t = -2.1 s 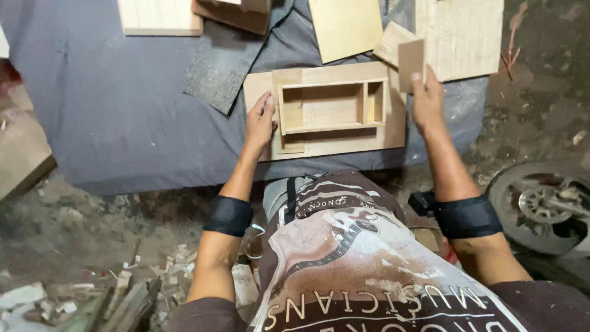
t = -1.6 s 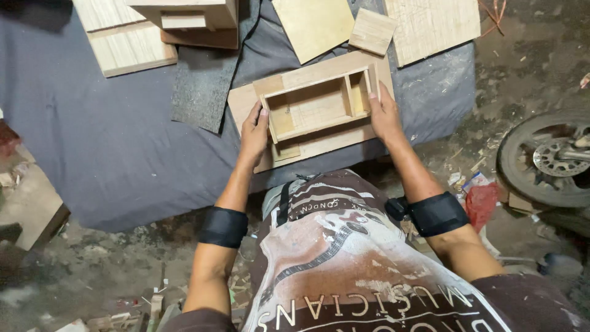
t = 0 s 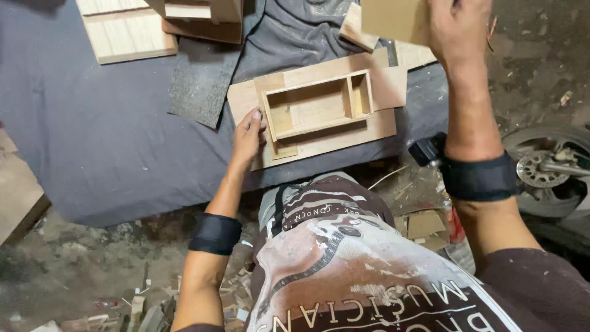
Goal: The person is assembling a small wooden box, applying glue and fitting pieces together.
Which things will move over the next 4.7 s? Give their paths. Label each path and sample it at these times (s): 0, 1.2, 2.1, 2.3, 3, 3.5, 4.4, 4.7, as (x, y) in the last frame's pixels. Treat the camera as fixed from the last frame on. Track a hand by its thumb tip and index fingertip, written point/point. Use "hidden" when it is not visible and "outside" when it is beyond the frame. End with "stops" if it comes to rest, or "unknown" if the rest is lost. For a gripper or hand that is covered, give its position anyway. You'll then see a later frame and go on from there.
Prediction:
yellow square plywood panel: (396, 17) (399, 92) (388, 93) (389, 94) (390, 94) stops
left hand: (257, 114)/(261, 108) (265, 114)/(267, 107) (272, 117)/(269, 108) (273, 118)/(272, 108) (272, 116)/(273, 108) (273, 116)/(273, 108) (274, 115)/(273, 106) (272, 115)/(266, 106)
right hand: outside (409, 92)/(424, 76) (388, 100)/(379, 88) (390, 100)/(380, 89) (398, 94)/(383, 87) (396, 94)/(386, 86) (394, 95)/(385, 81) (392, 95)/(388, 76)

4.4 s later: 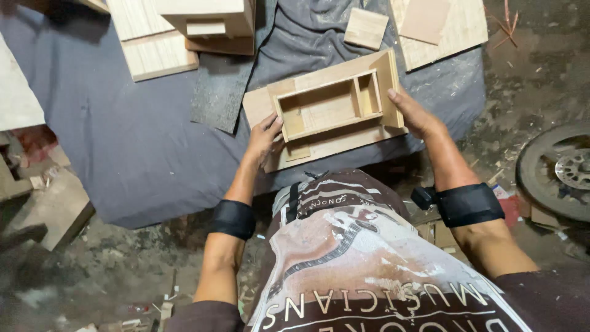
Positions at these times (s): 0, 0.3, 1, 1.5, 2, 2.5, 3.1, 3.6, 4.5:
left hand: (281, 120)/(281, 113) (279, 120)/(275, 113) (374, 85)/(376, 80) (372, 72)/(377, 71) (375, 70)/(380, 73) (375, 74)/(360, 79) (337, 94)/(332, 84) (282, 111)/(283, 104) (282, 113)/(280, 107)

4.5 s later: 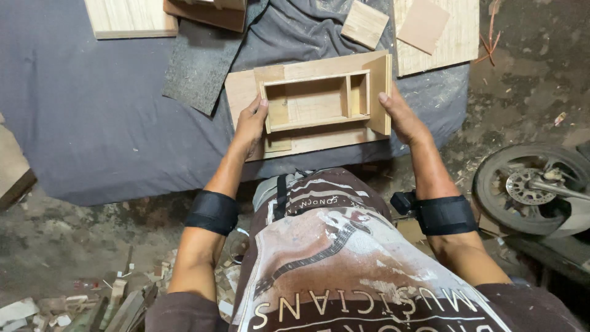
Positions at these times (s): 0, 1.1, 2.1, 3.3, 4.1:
left hand: (266, 100)/(265, 93) (356, 94)/(342, 92) (353, 93)/(347, 90) (361, 125)/(355, 111) (358, 121)/(356, 117)

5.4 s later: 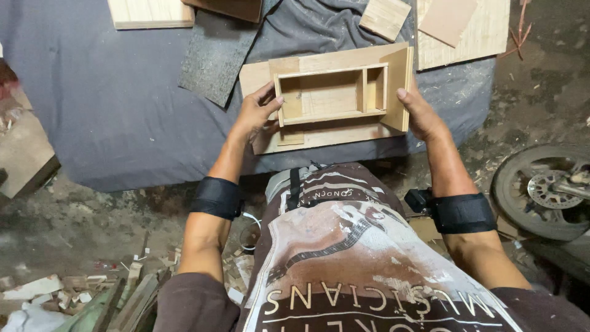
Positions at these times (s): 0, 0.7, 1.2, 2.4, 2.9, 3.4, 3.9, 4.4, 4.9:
yellow square plywood panel: (398, 89) (397, 90) (398, 88) (400, 100) (401, 112) (451, 92) (534, 21) outside outside
left hand: (283, 99)/(277, 78) (282, 100)/(276, 81) (279, 98)/(277, 82) (251, 155)/(252, 145) (270, 190)/(267, 181) (334, 189)/(323, 184) (364, 182)/(359, 183) (362, 202)/(359, 200) (465, 195)/(464, 196)
right hand: (401, 93)/(400, 69) (400, 93)/(399, 67) (399, 93)/(396, 70) (400, 97)/(403, 100) (401, 118)/(410, 104) (477, 98)/(483, 98) (556, 54)/(544, 56) (524, 8)/(517, 13) outside

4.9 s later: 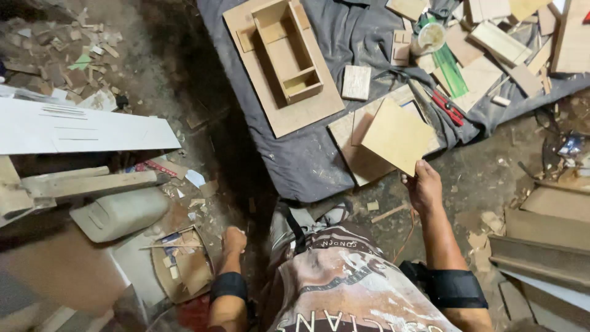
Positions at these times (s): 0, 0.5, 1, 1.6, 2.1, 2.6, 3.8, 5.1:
yellow square plywood panel: (398, 136) (426, 153) (506, 66) (489, 68) (489, 67) (489, 67) (489, 67) (500, 88)
left hand: (243, 232)/(242, 234) (251, 211)/(252, 211) (308, 256)/(310, 259) (340, 233)/(336, 232) (341, 159)/(337, 156) (402, 131)/(398, 123) (361, 148)/(354, 148) (356, 169)/(347, 171)
right hand: (420, 158)/(410, 159) (460, 166)/(446, 170) (530, 88)/(529, 89) (526, 74)/(532, 63) (471, 111)/(464, 99) (416, 131)/(396, 105) (530, 52)/(535, 40) (544, 52)/(540, 51)

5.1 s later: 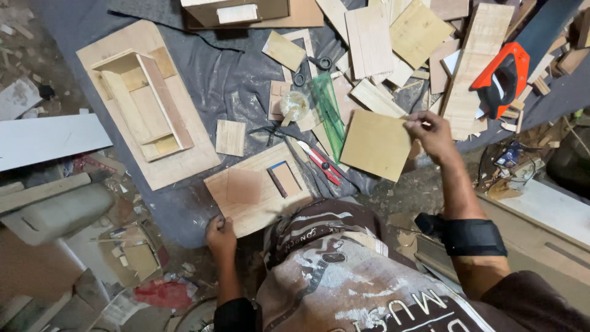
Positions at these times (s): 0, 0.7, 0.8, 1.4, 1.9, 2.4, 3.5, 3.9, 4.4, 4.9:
yellow square plywood panel: (376, 145) (431, 49) stops
small pinkish-brown plywood piece: (243, 186) (243, 186) (243, 186) (243, 186) (235, 181) (225, 182) stops
long narrow wooden strip: hidden (396, 130) (396, 130) (396, 130) (396, 130) (396, 130) (362, 171) (321, 179) (255, 204) (276, 193)
left hand: (228, 221)/(222, 220) (234, 220)/(224, 216) (235, 222)/(228, 218) (234, 221)/(229, 216) (248, 214)/(232, 204) (289, 209)/(279, 200) (342, 185)/(348, 177) (317, 207)/(316, 197) (242, 225)/(226, 214) (286, 210)/(275, 190)
right hand: (406, 124)/(408, 118) (395, 81)/(398, 93) (357, 158)/(364, 161) outside (356, 240)/(357, 226) (394, 185)/(404, 177) (433, 221)/(427, 202) (371, 231)/(365, 219) (330, 237)/(324, 222) (381, 220)/(384, 207)

